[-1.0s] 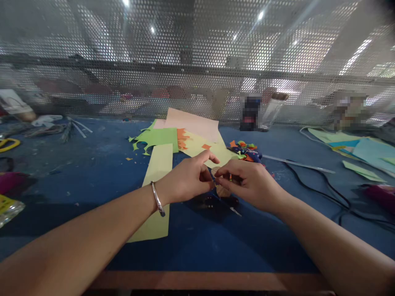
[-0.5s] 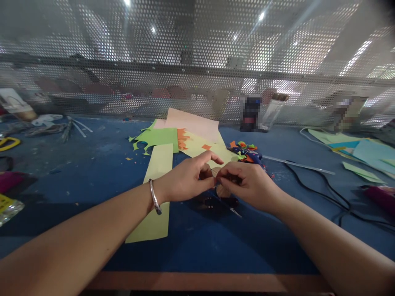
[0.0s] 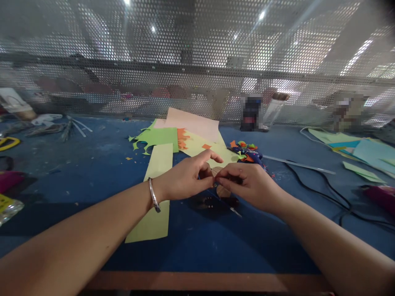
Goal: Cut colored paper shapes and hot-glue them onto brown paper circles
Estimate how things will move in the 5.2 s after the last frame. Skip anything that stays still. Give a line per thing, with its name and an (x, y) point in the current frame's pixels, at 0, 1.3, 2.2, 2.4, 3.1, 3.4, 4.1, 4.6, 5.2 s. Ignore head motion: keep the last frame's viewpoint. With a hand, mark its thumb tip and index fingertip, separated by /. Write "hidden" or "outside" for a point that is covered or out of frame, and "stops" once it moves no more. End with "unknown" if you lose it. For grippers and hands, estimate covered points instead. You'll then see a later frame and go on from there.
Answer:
orange and green paper flower: hidden hidden hidden hidden (234, 180) (234, 180) (234, 180) (230, 177) (220, 167)
small yellow-green paper curl: hidden (220, 165) (219, 172) (219, 172) hidden hidden (208, 177) hidden hidden
left hand: (216, 180)/(224, 166) (224, 166)/(218, 167) (221, 176)/(217, 177) (222, 176)/(216, 176) (216, 174)/(212, 165) (207, 175)/(204, 163) (201, 172)/(204, 173) (213, 174)/(215, 176) (223, 174)/(224, 165)
right hand: (221, 181)/(218, 186) (223, 165)/(222, 169) (222, 173)/(217, 171) (221, 174)/(217, 172) (224, 168)/(222, 169) (233, 163)/(234, 167) (237, 177)/(231, 176) (234, 178)/(230, 177) (226, 169)/(222, 167)

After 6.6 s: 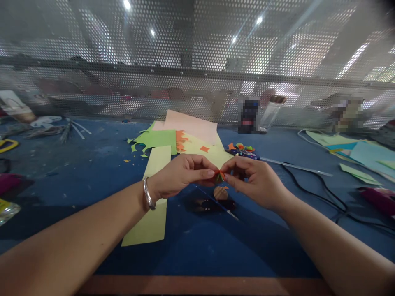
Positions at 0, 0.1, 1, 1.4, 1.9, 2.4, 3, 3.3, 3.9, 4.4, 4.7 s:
orange and green paper flower: (220, 176) (220, 177) (215, 194) (215, 193) (217, 185) (218, 178) (222, 174) (222, 174) (221, 175) (220, 176) (218, 177)
thin wooden toothpick: hidden hidden (206, 176) (206, 173) (205, 168) (207, 169) (209, 169) (210, 170) (211, 172) hidden hidden
left hand: (217, 175)/(218, 174) (218, 175)/(219, 175) (215, 190)/(217, 183) (218, 183)/(219, 176) (214, 181)/(215, 170) (214, 168)/(211, 165) (210, 171)/(217, 172) (211, 171)/(215, 172) (218, 178)/(216, 174) (213, 175)/(215, 175) (213, 177)/(215, 178)
right hand: (225, 177)/(222, 178) (225, 177)/(221, 178) (220, 194)/(210, 188) (219, 194)/(211, 189) (221, 190)/(215, 183) (221, 183)/(217, 178) (222, 177)/(220, 173) (223, 178)/(219, 173) (221, 178)/(221, 176) stops

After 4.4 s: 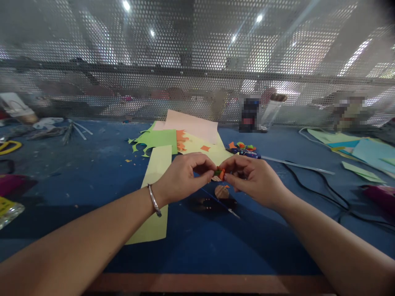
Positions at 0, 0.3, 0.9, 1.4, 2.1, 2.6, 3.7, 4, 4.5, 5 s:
orange and green paper flower: (221, 174) (219, 175) (220, 174) (217, 178) (213, 179) (214, 185) (205, 163) (203, 157) (199, 151) (199, 151)
blue hot glue gun: (249, 155) (249, 155) (249, 155) (249, 155) (249, 155) (249, 155) (253, 146) (268, 132) (278, 120) (249, 142)
left hand: (213, 173)/(216, 174) (214, 176)/(216, 177) (217, 177)/(214, 177) (209, 181)/(210, 183) (207, 182)/(209, 185) (206, 185)/(208, 189) (201, 163)/(201, 165) (203, 158)/(200, 160) (200, 154)/(194, 151) (199, 156)/(194, 152)
right hand: (222, 177)/(221, 174) (223, 179)/(219, 176) (225, 176)/(220, 176) (222, 179)/(218, 183) (221, 184)/(215, 186) (219, 188)/(214, 190) (255, 153)/(259, 156) (262, 140)/(268, 141) (280, 124)/(276, 127) (239, 154)/(250, 165)

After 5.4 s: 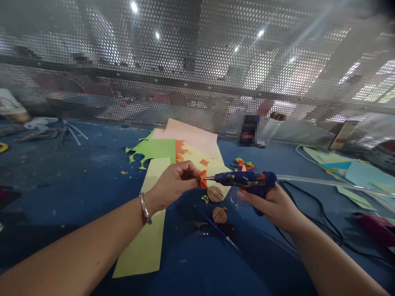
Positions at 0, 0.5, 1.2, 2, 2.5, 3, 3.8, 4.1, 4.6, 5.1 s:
orange and green paper flower: (203, 179) (204, 180) (204, 181) (202, 174) (201, 171) (203, 173) (203, 172) (204, 173) (204, 176) (208, 181)
blue hot glue gun: (248, 181) (249, 182) (247, 183) (247, 178) (240, 182) (220, 186) (228, 188) stops
thin wooden toothpick: hidden hidden hidden hidden (193, 170) (193, 173) (194, 171) (193, 171) (193, 174) (198, 177)
small yellow-green paper curl: (205, 198) (205, 198) (205, 198) (205, 198) (205, 198) (205, 198) (200, 197) (198, 197) (216, 187) (219, 189)
left hand: (203, 185)/(198, 178) (205, 185)/(199, 180) (205, 186)/(199, 181) (204, 179)/(198, 175) (204, 176)/(198, 173) (204, 178)/(201, 175) (205, 177)/(201, 174) (203, 176)/(201, 174) (203, 181)/(201, 178) (210, 183)/(204, 179)
right hand: (238, 192)/(242, 201) (239, 193)/(253, 207) (238, 193)/(248, 206) (235, 188)/(244, 199) (230, 184)/(240, 201) (228, 194)/(232, 198) (204, 201)/(203, 197) (204, 199)/(202, 200) (222, 191)/(219, 192) (228, 188)/(222, 188)

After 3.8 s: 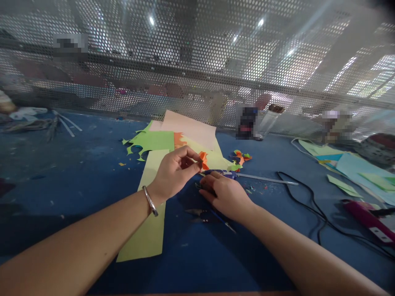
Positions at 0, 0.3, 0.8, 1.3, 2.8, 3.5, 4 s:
orange and green paper flower: (203, 161) (204, 162) (204, 164) (208, 169) (212, 171) (218, 181) (216, 177)
small yellow-green paper curl: (200, 186) (198, 186) (216, 174) (219, 175) (219, 172) hidden hidden
left hand: (204, 165)/(201, 163) (203, 165)/(201, 163) (203, 170)/(200, 167) (209, 171)/(203, 168) (215, 174)/(209, 171) (218, 182)/(218, 181) (213, 178)/(211, 178)
right hand: (203, 190)/(202, 186) (203, 188)/(201, 189) (221, 179)/(218, 181) (227, 176)/(221, 176) (224, 178)/(220, 174) (222, 176)/(219, 174) (229, 174)/(227, 170)

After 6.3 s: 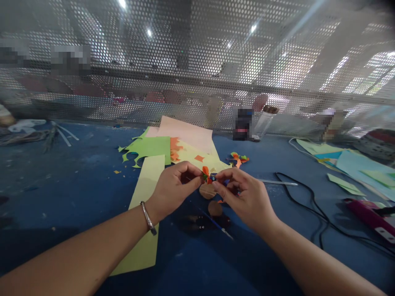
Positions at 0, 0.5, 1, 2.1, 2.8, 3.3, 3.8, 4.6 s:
orange and green paper flower: (206, 174) (211, 183) (210, 183) (205, 174) (245, 158) (243, 162) stops
long pale yellow paper strip: (143, 206) (143, 206) (143, 206) (143, 206) (143, 206) (143, 206) (144, 207) (131, 217)
left hand: (202, 180)/(201, 177) (209, 185)/(205, 183) (205, 184)/(204, 184) (201, 178)/(200, 176) (198, 174)/(194, 171) (174, 163)/(177, 163) (165, 171)/(149, 157) (141, 166)/(139, 154)
right hand: (215, 184)/(216, 182) (216, 182)/(216, 178) (214, 184)/(216, 183) (211, 186)/(212, 186) (248, 161)/(248, 165) (228, 180)/(237, 187) (230, 187)/(238, 193) (241, 192)/(252, 197)

